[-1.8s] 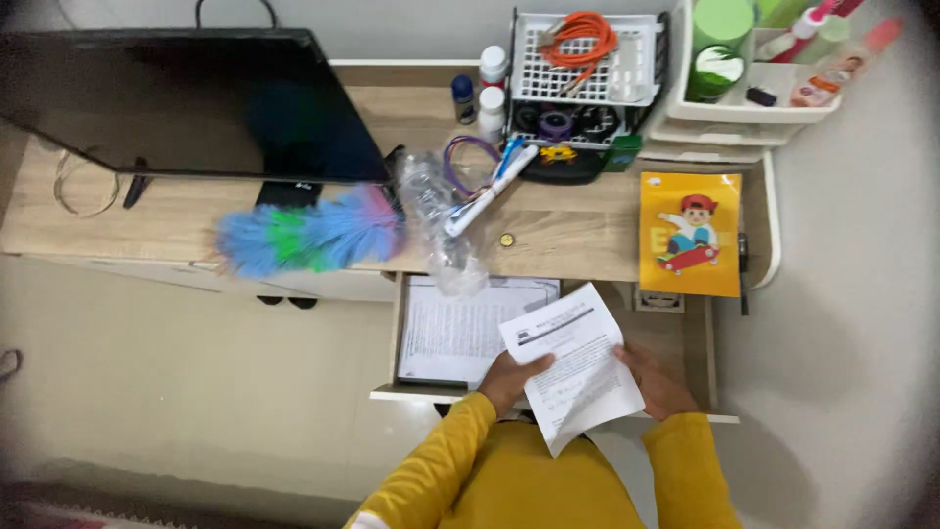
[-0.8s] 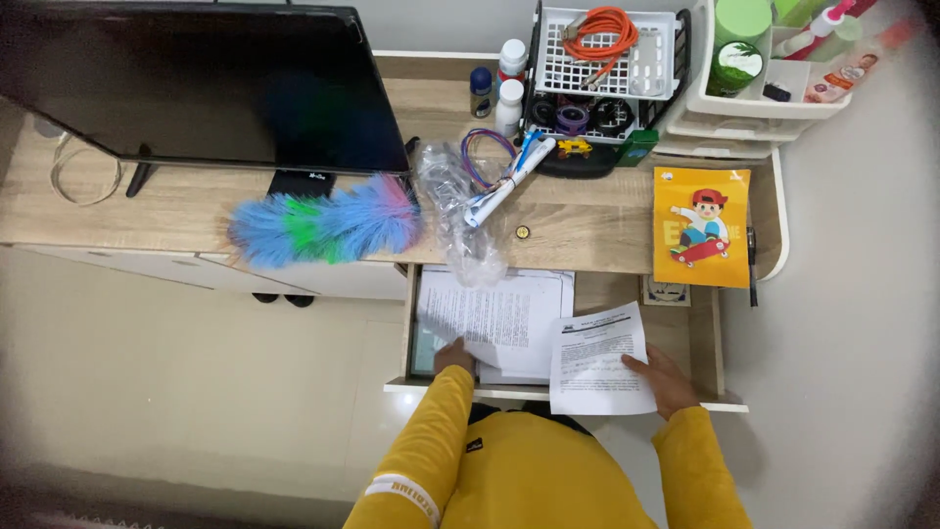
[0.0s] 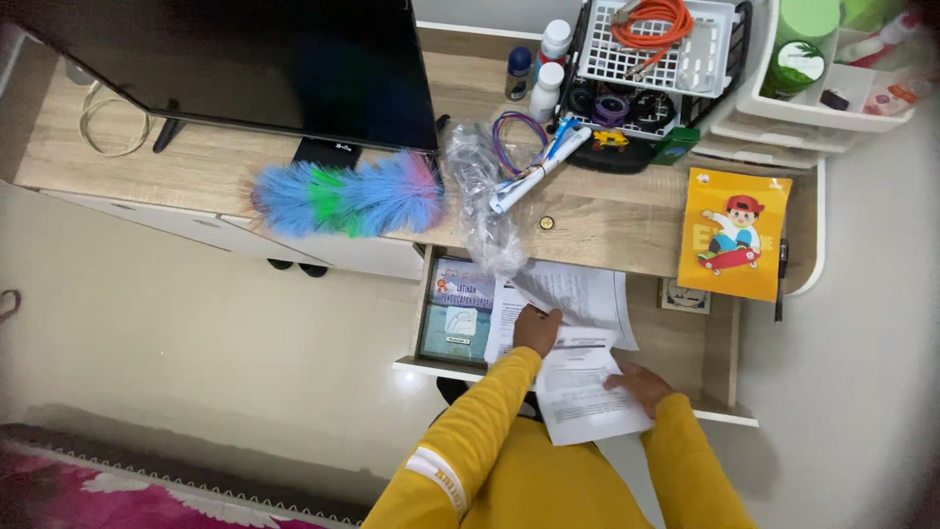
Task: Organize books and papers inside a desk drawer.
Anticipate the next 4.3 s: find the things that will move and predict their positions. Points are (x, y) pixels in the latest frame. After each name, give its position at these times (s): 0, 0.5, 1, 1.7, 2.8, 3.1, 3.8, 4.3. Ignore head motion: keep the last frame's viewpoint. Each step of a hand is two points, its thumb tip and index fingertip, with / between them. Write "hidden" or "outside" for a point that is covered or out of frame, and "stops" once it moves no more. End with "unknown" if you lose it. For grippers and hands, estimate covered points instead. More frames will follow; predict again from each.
white printed document with letterhead: (587, 388) (564, 378) (542, 369) (553, 365) (571, 367) (577, 368) (553, 362) (552, 361)
large printed paper sheets: (570, 298) (567, 297) (576, 280) stops
teal workbook: (458, 312) (458, 312) (458, 312) (458, 312) (458, 312) (458, 312) (458, 312) (471, 293)
left hand: (559, 311)/(549, 316) (564, 342)/(548, 332) (515, 353)/(500, 335) (526, 357)/(509, 328) (533, 362)/(507, 329) (537, 372)/(522, 342) (522, 348)/(500, 324) (483, 337)/(462, 316)
right hand: (604, 382)/(599, 371) (563, 348)/(566, 329) (560, 341)/(567, 329) (570, 343)/(583, 331) (604, 348)/(607, 340) (608, 348)/(609, 343) (574, 349)/(576, 338) (574, 345)/(582, 336)

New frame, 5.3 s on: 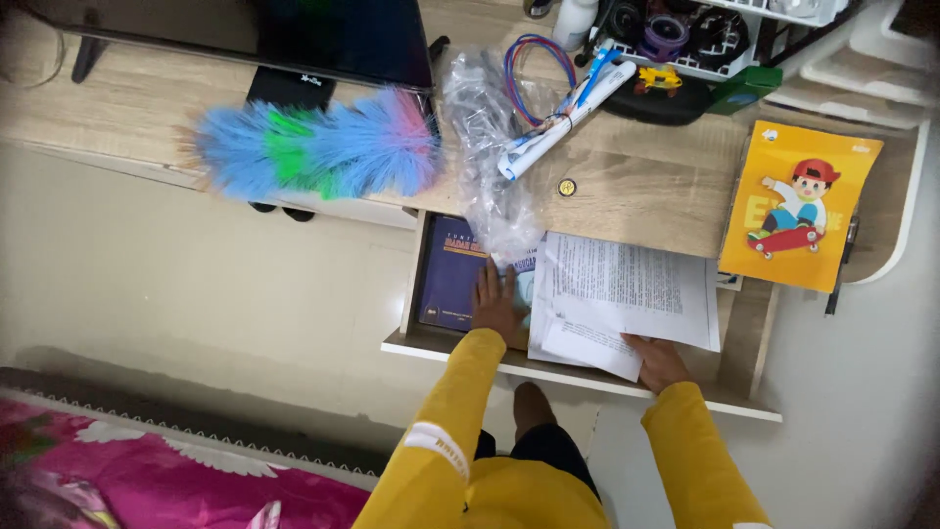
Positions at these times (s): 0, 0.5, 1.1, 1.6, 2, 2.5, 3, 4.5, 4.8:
white printed document with letterhead: (590, 342) (586, 334) (569, 326) (555, 329) (543, 323) (551, 329) (559, 326) (534, 361) (534, 361)
large printed paper sheets: (630, 288) (630, 288) (630, 288) (630, 288) (630, 288) (630, 288) (614, 276) (506, 318) (521, 321)
left hand: (524, 309)/(509, 264) (518, 318)/(528, 292) (520, 294)/(515, 262) (517, 291)/(509, 271) (515, 293)/(499, 268) (524, 297)/(510, 273) (525, 281)/(517, 267) (453, 303)/(454, 308) (465, 312)/(465, 313)
right hand: (626, 334)/(626, 323) (622, 325)/(619, 314) (594, 317)/(600, 309) (577, 318)/(591, 303) (564, 314)/(581, 292) (573, 299)/(583, 287) (613, 311)/(609, 300) (602, 342)/(616, 330) (600, 328)/(617, 321)

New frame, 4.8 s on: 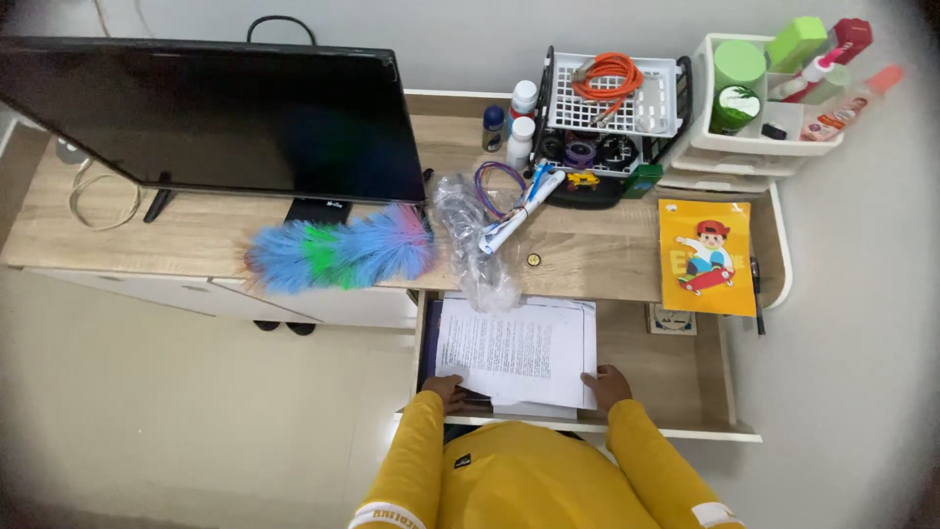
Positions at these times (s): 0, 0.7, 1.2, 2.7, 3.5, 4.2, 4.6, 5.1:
white printed document with letterhead: (535, 410) (535, 410) (535, 410) (535, 410) (535, 410) (535, 410) (535, 410) (532, 351)
large printed paper sheets: (515, 350) (522, 346) (524, 340) (479, 340) (483, 339) (532, 352) (565, 360) (639, 353)
left hand: (463, 376)/(462, 380) (461, 365)/(460, 370) (477, 363)/(470, 355) (448, 366)/(427, 344) (454, 378)/(446, 376) (479, 374)/(464, 372) (484, 370)/(466, 365) (506, 381)/(479, 353)
right hand: (582, 374)/(595, 369) (580, 379)/(582, 381) (579, 372)/(576, 376) (516, 387)/(522, 368) (537, 377)/(536, 376) (599, 363)/(596, 356) (622, 368)/(627, 369) (619, 369)/(623, 366)

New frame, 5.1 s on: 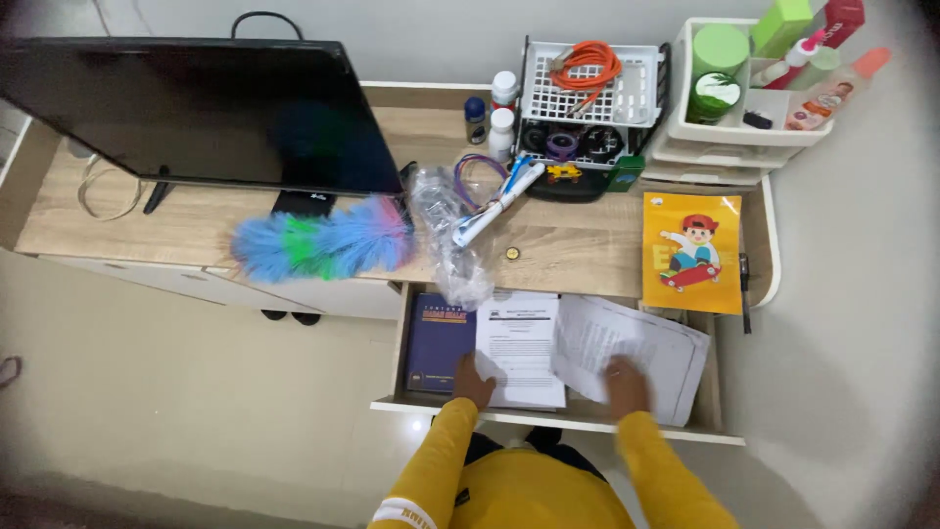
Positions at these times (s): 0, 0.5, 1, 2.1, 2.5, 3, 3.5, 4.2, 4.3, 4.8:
white printed document with letterhead: (519, 350) (523, 323) (497, 303) (412, 296) (409, 290) (422, 308) (426, 321) (415, 315) (421, 319) (436, 329)
white booklet with dark title band: hidden hidden hidden (509, 326) (503, 329) (502, 328) (480, 303) stops
left hand: (495, 378)/(469, 349) (501, 379)/(472, 355) (504, 366)/(488, 360) (503, 382)/(488, 348) (437, 356)/(410, 332) (444, 369)/(424, 345) (453, 373)/(436, 350) (441, 372)/(416, 338) (446, 371)/(416, 338) (445, 372)/(427, 348)
right hand: (612, 369)/(617, 366) (543, 377)/(568, 371) (545, 374)/(581, 378) (547, 374)/(576, 373) (550, 369)/(580, 376) (555, 374)/(591, 374) (540, 370)/(574, 358) (448, 335)/(472, 297) (454, 337)/(476, 297) (448, 312)/(468, 289)

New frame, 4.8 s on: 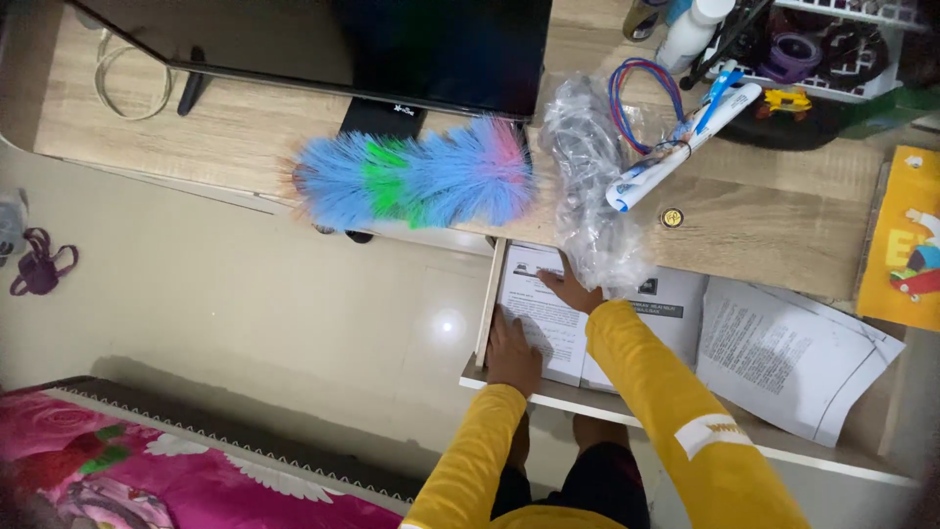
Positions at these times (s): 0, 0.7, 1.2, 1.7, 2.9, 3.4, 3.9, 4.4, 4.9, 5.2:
white booklet with dark title band: (661, 320) (661, 320) (661, 320) (654, 338) (539, 309) (545, 301) (544, 309) stops
left hand: (537, 352)/(514, 319) (531, 354)/(515, 318) (533, 302)/(529, 255) (571, 319)/(563, 280) (612, 350)/(620, 310) (568, 344)/(565, 303) (572, 293)/(572, 261) (593, 283)/(597, 265) (617, 277)/(624, 258) (611, 277)/(622, 255)
right hand: (538, 275)/(562, 247) (523, 270)/(529, 248) (549, 293)/(560, 268) (636, 335)/(686, 321) (624, 338)/(678, 318) (585, 326)/(634, 294) (621, 347)/(674, 335) (645, 331)/(671, 300) (639, 289)/(642, 262) (651, 283)/(662, 256)

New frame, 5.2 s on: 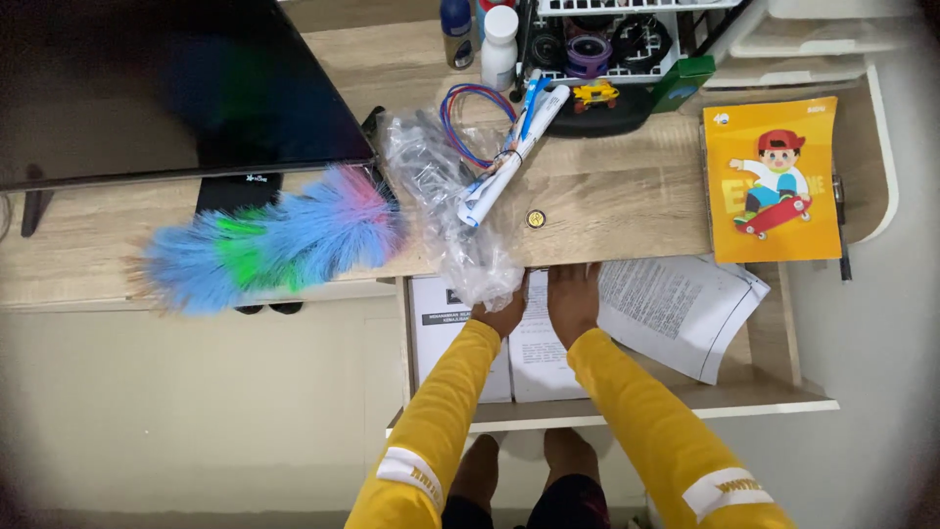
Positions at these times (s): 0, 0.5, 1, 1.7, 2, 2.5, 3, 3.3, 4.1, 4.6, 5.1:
large printed paper sheets: (680, 312) (680, 312) (694, 330) (510, 348) (516, 357) (504, 400) (496, 379) stops
yellow notebooks with skateboarder cover: (773, 181) (773, 181) (773, 181) (773, 181) (773, 181) (773, 181) (773, 181) (742, 194) (707, 288) (616, 372) (557, 362)
left hand: (521, 287)/(526, 264) (542, 362)/(550, 319) (531, 370)/(519, 341) (464, 368)/(456, 362) (468, 362)/(441, 344) (494, 380)/(474, 358) (556, 329)/(534, 318) (635, 304)/(617, 302) (625, 288)/(637, 296) (555, 334)/(556, 329) (508, 341)/(487, 337)
right hand: (554, 284)/(557, 255) (565, 374)/(566, 343) (618, 328)/(658, 295) (610, 346)/(637, 326) (592, 364)/(596, 339) (590, 386)/(585, 344) (721, 260)/(709, 263) (710, 237)/(702, 236) (675, 346)/(665, 321) (666, 378)/(641, 352) (583, 371)/(573, 357)

